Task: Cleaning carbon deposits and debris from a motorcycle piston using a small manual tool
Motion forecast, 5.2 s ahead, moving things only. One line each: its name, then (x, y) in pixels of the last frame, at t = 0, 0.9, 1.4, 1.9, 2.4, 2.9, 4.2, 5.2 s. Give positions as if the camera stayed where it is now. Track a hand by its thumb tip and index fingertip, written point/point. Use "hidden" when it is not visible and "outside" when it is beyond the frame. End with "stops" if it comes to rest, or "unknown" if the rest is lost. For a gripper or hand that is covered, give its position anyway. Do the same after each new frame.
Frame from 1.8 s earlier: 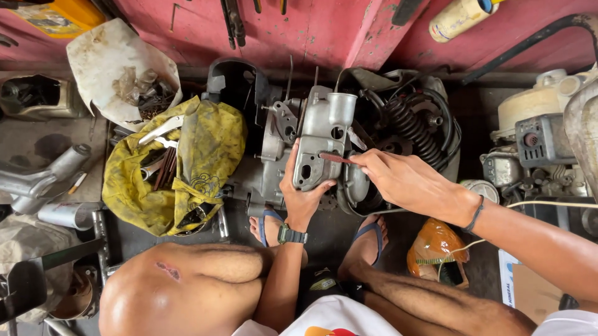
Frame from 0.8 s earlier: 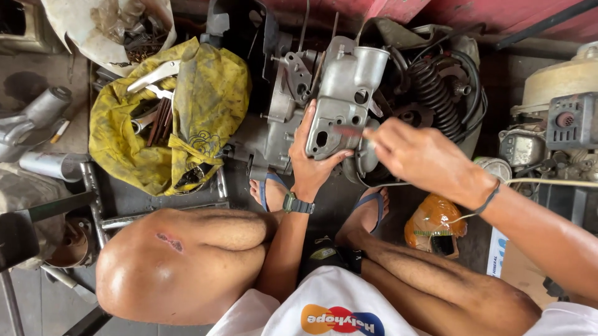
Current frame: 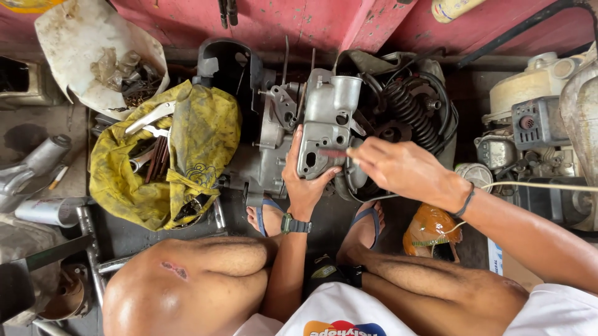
small red-handled brush: (339, 153) (346, 140) (339, 157) (340, 150) (338, 151) (345, 155) (336, 167) (347, 112)
right hand: (358, 155)/(356, 153) (365, 149)/(365, 145) (362, 159)/(359, 156) (363, 154)/(360, 155) (365, 160)/(358, 154) (369, 161)/(369, 161) (362, 169)/(359, 166) (368, 133)/(366, 128)

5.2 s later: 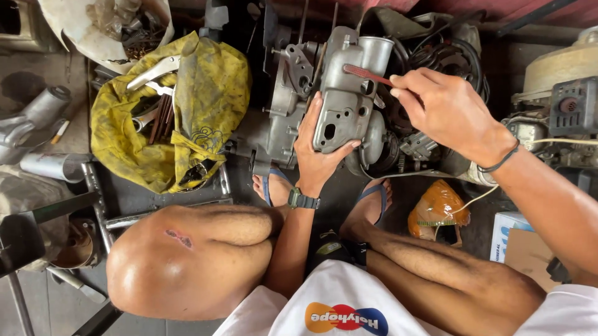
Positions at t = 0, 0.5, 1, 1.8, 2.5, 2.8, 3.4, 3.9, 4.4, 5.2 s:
small red-handled brush: (373, 77) (356, 89) (359, 54) (362, 100) (351, 126) (352, 121) (356, 124) (371, 98) (363, 113) (360, 119)
left hand: (361, 143)/(317, 99) (358, 144)/(320, 99) (358, 145)/(318, 100) (358, 136)/(315, 90) (357, 131)/(311, 85) (353, 129)/(310, 83) (353, 129)/(311, 86) stops
right hand: (394, 101)/(392, 96) (387, 98)/(384, 91) (389, 70)/(387, 67) (387, 110)/(386, 112) (380, 130)/(381, 131) (375, 126)/(377, 130) (387, 127)/(388, 126) (395, 109)/(398, 111) (391, 117)/(393, 118) (388, 118)/(390, 120)

